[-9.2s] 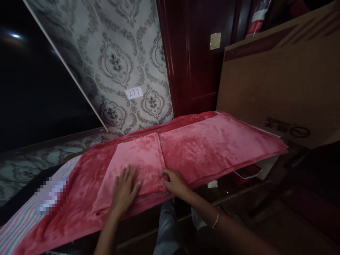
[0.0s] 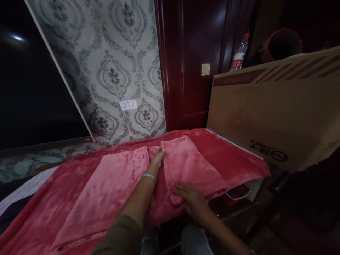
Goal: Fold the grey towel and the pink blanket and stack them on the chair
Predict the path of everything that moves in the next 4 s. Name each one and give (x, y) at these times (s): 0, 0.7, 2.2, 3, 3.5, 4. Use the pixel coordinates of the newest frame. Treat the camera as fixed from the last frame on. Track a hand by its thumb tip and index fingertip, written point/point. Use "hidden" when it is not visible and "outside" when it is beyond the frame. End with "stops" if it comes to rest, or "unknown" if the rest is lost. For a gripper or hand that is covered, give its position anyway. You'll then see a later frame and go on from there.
pink blanket: (157, 181) (156, 179) (154, 173) (152, 174) (153, 183) (153, 181)
right hand: (190, 208)/(171, 189) (184, 210)/(166, 192) (206, 190)/(208, 167) (222, 190)/(217, 176) (223, 193)/(215, 180) (222, 195)/(215, 185)

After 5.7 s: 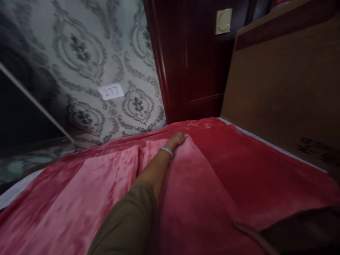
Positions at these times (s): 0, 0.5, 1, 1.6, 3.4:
pink blanket: (154, 195) (143, 205) (140, 204) (136, 201) (80, 226)
left hand: (187, 135)/(183, 136) (157, 144)/(157, 143) unknown

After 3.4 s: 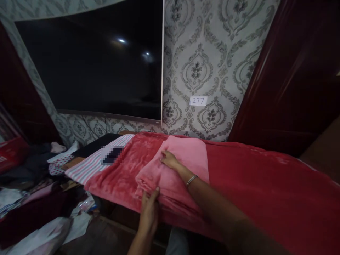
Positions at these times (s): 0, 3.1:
right hand: (158, 156)/(159, 151) (166, 212)/(156, 186)

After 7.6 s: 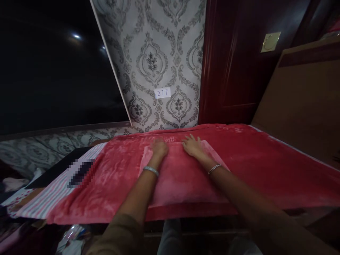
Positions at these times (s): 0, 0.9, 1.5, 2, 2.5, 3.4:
left hand: (166, 144)/(164, 142) (175, 151)/(172, 146) (158, 151)/(155, 147) (181, 182)/(179, 168) (160, 181)/(157, 169) (139, 205)/(144, 183)
right hand: (184, 143)/(182, 142) (183, 150)/(181, 146) (199, 149)/(200, 144) (189, 173)/(186, 163) (213, 174)/(209, 164) (232, 200)/(223, 175)

